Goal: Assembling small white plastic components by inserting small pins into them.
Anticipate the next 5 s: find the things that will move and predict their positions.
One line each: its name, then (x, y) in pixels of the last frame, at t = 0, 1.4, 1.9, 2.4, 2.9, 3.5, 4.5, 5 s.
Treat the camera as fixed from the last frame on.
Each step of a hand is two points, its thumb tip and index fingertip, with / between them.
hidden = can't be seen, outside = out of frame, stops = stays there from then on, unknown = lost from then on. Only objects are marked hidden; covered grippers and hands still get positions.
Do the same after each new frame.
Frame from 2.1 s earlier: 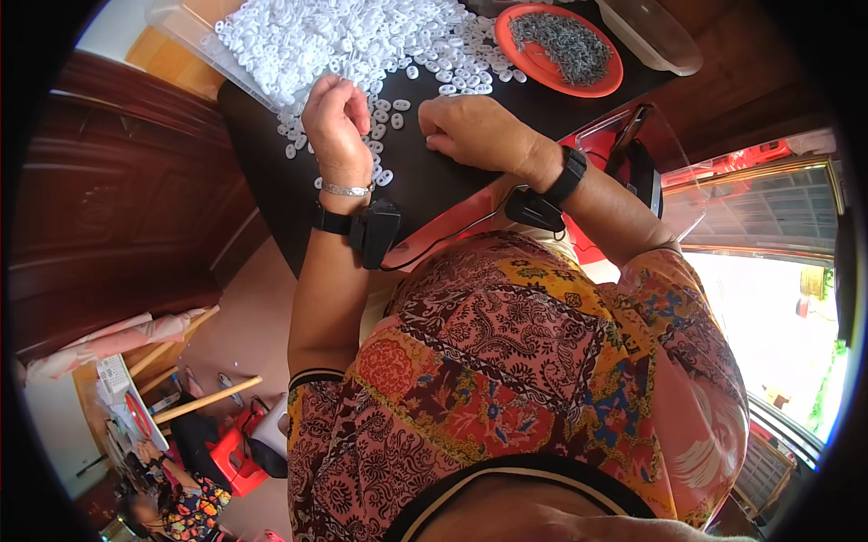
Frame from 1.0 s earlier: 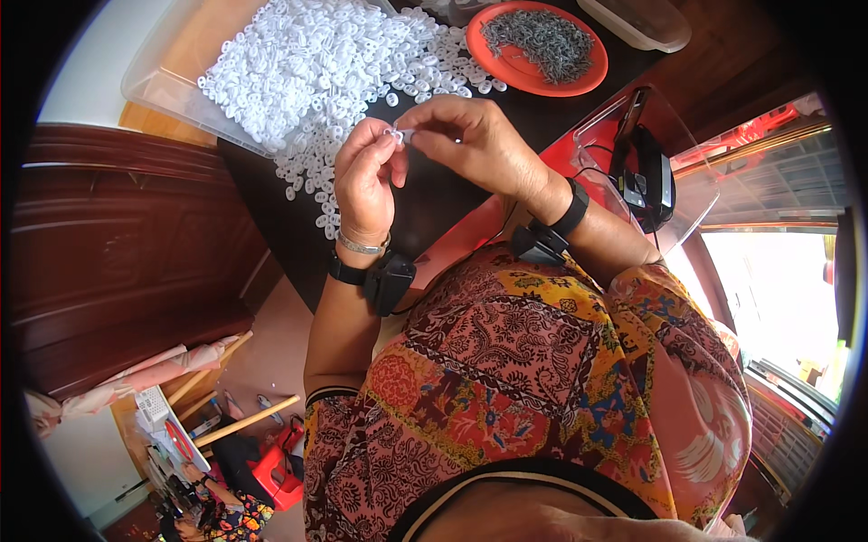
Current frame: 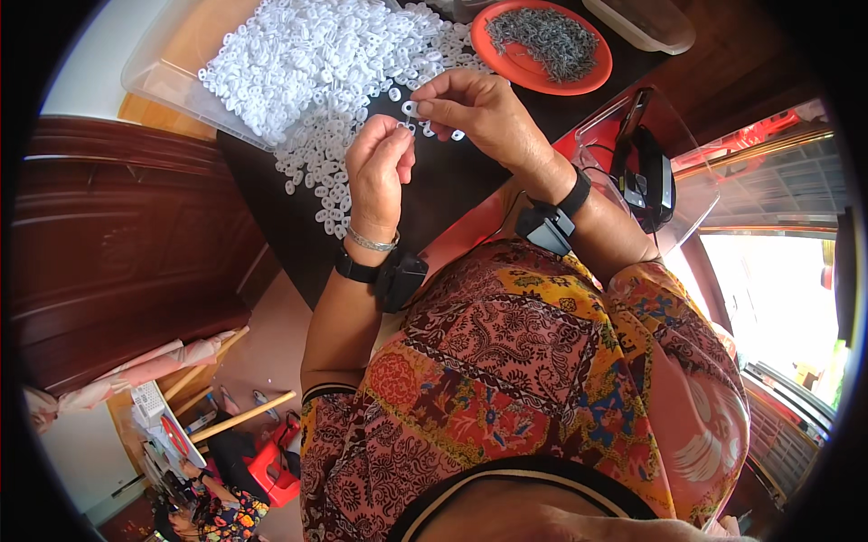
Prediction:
white oval plastic piece: (407, 127) (413, 126) (422, 141) (424, 141) (421, 143) hidden hidden hidden
white oval plastic piece: (411, 108) (418, 121) (422, 131) (425, 136) (422, 140) hidden hidden hidden
left hand: (403, 129)/(407, 142) (410, 128)/(418, 148) (411, 126)/(419, 151) (407, 130)/(416, 156) (406, 133)/(421, 149) (387, 122)/(403, 148) (337, 115)/(349, 119) (383, 114)/(395, 117)
right hand: (423, 106)/(417, 102) (426, 130)/(422, 116) (422, 154)/(417, 125) (429, 155)/(419, 131) (422, 153)/(417, 132) (415, 139)/(406, 123) (398, 91)/(397, 86) (393, 91)/(397, 97)

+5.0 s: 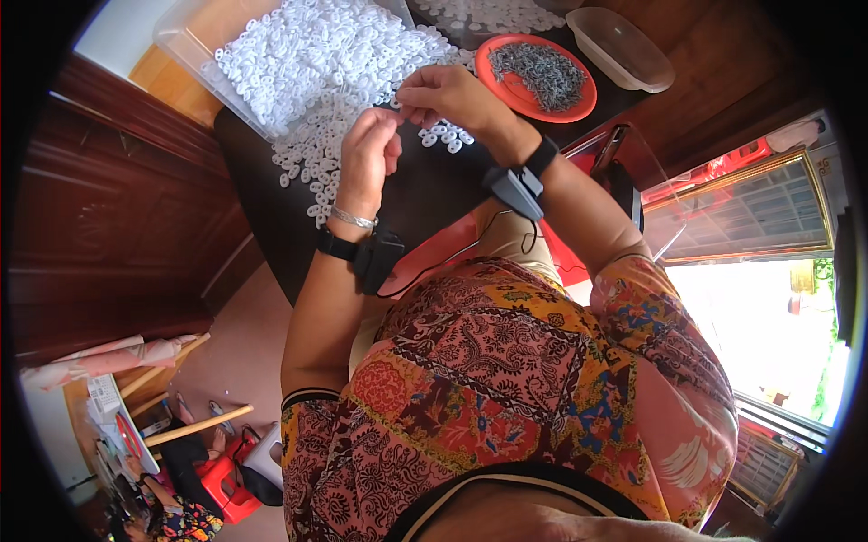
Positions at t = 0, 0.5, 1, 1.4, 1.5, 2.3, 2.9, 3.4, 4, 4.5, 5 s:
white oval plastic piece: (396, 102) (398, 117) (398, 126) hidden hidden hidden hidden hidden hidden hidden hidden
white oval plastic piece: hidden hidden hidden hidden hidden hidden hidden (382, 108) (393, 122) stops
left hand: (389, 119)/(399, 124) (395, 119)/(403, 126) (398, 128)/(398, 139) (367, 120)/(371, 130) (338, 111)/(346, 119) (336, 110)/(347, 116) (371, 115)/(377, 122) (387, 115)/(384, 118) (395, 124)/(398, 133) (385, 123)/(387, 131) (384, 124)/(386, 133)
right hand: (401, 99)/(402, 106) (412, 115)/(410, 125) (415, 129)/(416, 127) (512, 77)/(512, 74) (488, 95)/(489, 94) (430, 119)/(422, 117) (399, 114)/(397, 108) (390, 101)/(390, 102) (414, 124)/(411, 117) (507, 76)/(499, 69) (532, 75)/(531, 74)

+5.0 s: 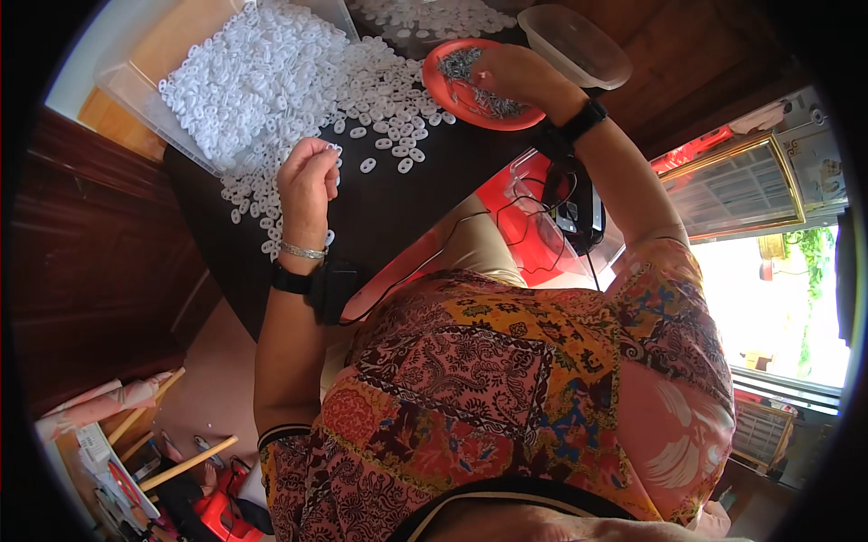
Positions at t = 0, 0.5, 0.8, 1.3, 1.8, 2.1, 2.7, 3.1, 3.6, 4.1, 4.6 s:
white oval plastic piece: (335, 149) (333, 148) (333, 149) (334, 149) (332, 145) (336, 145) (346, 152) (352, 153) (348, 152) (344, 152) (337, 149)
small metal pin: hidden hidden hidden hidden hidden (392, 78) (350, 142) (352, 148) (350, 147) (348, 146) hidden
left hand: (331, 149)/(334, 158) (329, 149)/(332, 159) (329, 149)/(332, 158) (331, 150)/(334, 158) (327, 146)/(332, 152) (332, 146)/(339, 153) (342, 151)/(348, 162) (350, 153)/(354, 165) (355, 153)/(359, 167) (342, 152)/(345, 164) (333, 147)/(339, 160)
right hand: (484, 81)/(482, 79) (457, 79)/(458, 72) (476, 70)/(473, 64) (474, 100)/(469, 99) (468, 68)/(463, 59) (406, 73)/(398, 79) (357, 131)/(355, 145) (358, 144)/(360, 148) (356, 150)/(367, 145) (366, 136)/(358, 133) (340, 142)/(343, 136)

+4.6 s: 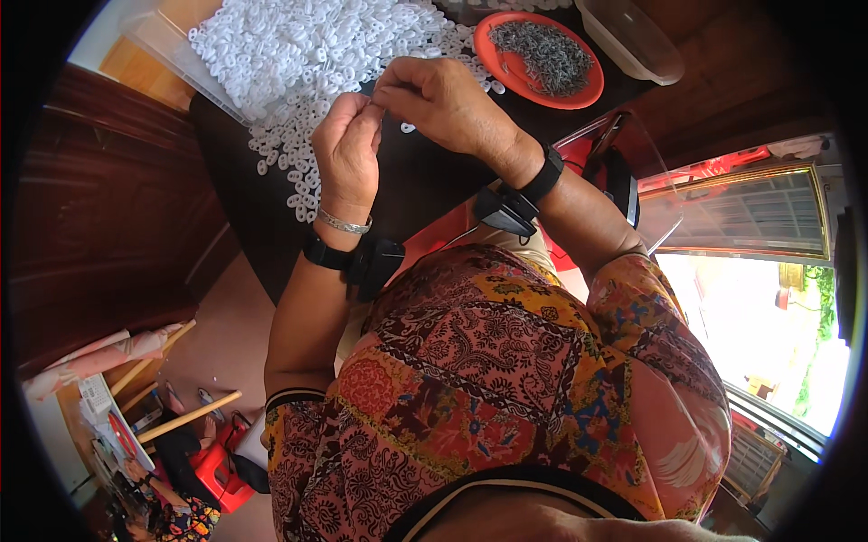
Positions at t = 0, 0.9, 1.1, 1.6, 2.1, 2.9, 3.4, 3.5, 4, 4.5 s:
white oval plastic piece: (379, 105) (366, 98) (369, 100) (376, 104) (386, 108) (393, 114) (394, 116) (392, 112) (400, 120) (405, 125)
white oval plastic piece: hidden (390, 99) (377, 110) (402, 97) (404, 96) (404, 97) (396, 106) (396, 105) (404, 111) (407, 117)
left hand: (375, 102)/(380, 117) (352, 98)/(365, 108) (358, 100)/(371, 110) (362, 102)/(375, 113) (380, 109)/(386, 119) (389, 114)/(390, 127) (389, 114)/(393, 128) (389, 113)/(392, 125) (392, 110)/(399, 127) (393, 109)/(394, 136)
right hand: (384, 98)/(387, 93) (394, 108)/(387, 99) (391, 121)/(381, 110) (406, 100)/(398, 98) (416, 97)/(402, 88) (415, 100)/(404, 93) (407, 111)/(397, 96) (403, 117)/(396, 96) (411, 131)/(401, 106) (401, 141)/(399, 108)

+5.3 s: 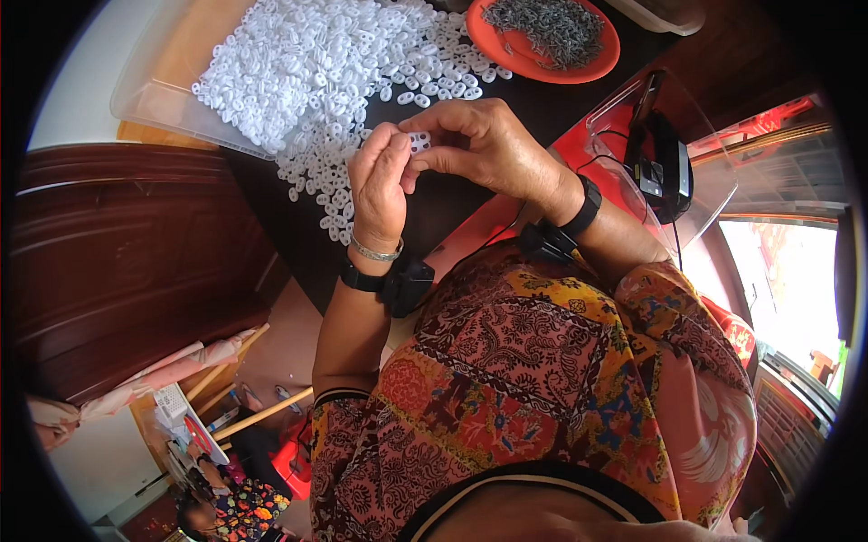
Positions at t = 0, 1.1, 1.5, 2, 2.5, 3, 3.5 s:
white oval plastic piece: hidden hidden hidden (387, 88) (379, 99) (370, 113) (383, 121)
left hand: (400, 133)/(410, 155) (402, 139)/(418, 155) (319, 129)/(334, 131) (321, 123)/(332, 124) (341, 119)/(353, 120) (372, 116)/(367, 107) (384, 121)/(385, 118)
right hand: (419, 163)/(410, 131) (420, 159)/(418, 143) outside (390, 87)/(387, 82) (403, 97)/(398, 87) (371, 109)/(373, 110) (398, 114)/(393, 114)

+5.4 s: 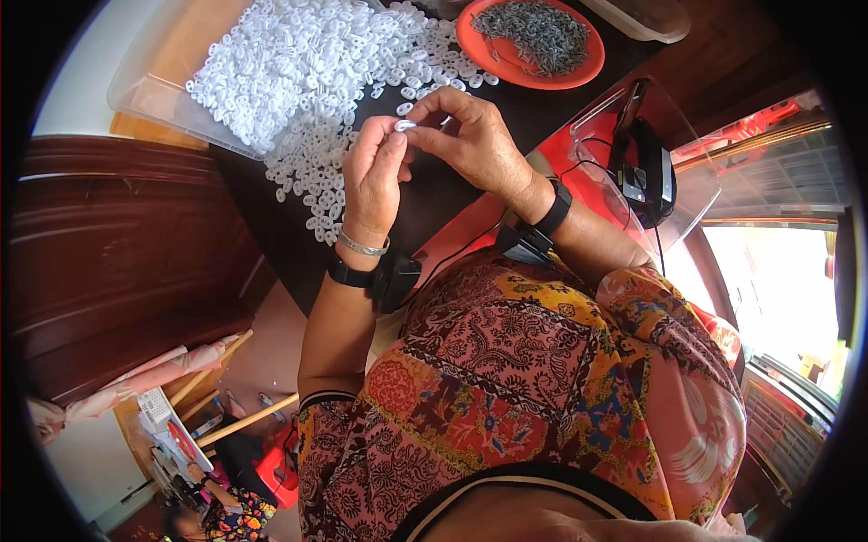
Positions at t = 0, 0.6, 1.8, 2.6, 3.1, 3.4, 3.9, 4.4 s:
white oval plastic piece: hidden hidden (389, 120) (388, 130) (400, 135) (381, 129) stops
left hand: (399, 132)/(408, 133) (296, 129)/(303, 123) (384, 125)/(392, 132) (384, 128)/(389, 135) (402, 137)/(403, 144) (380, 130)/(382, 137) stops
right hand: (411, 138)/(419, 122) (387, 69)/(383, 65) (397, 116)/(396, 119) (404, 136)/(407, 138) (421, 132)/(424, 124) (515, 50)/(513, 45) (526, 46)/(526, 43) (505, 46)/(498, 41)

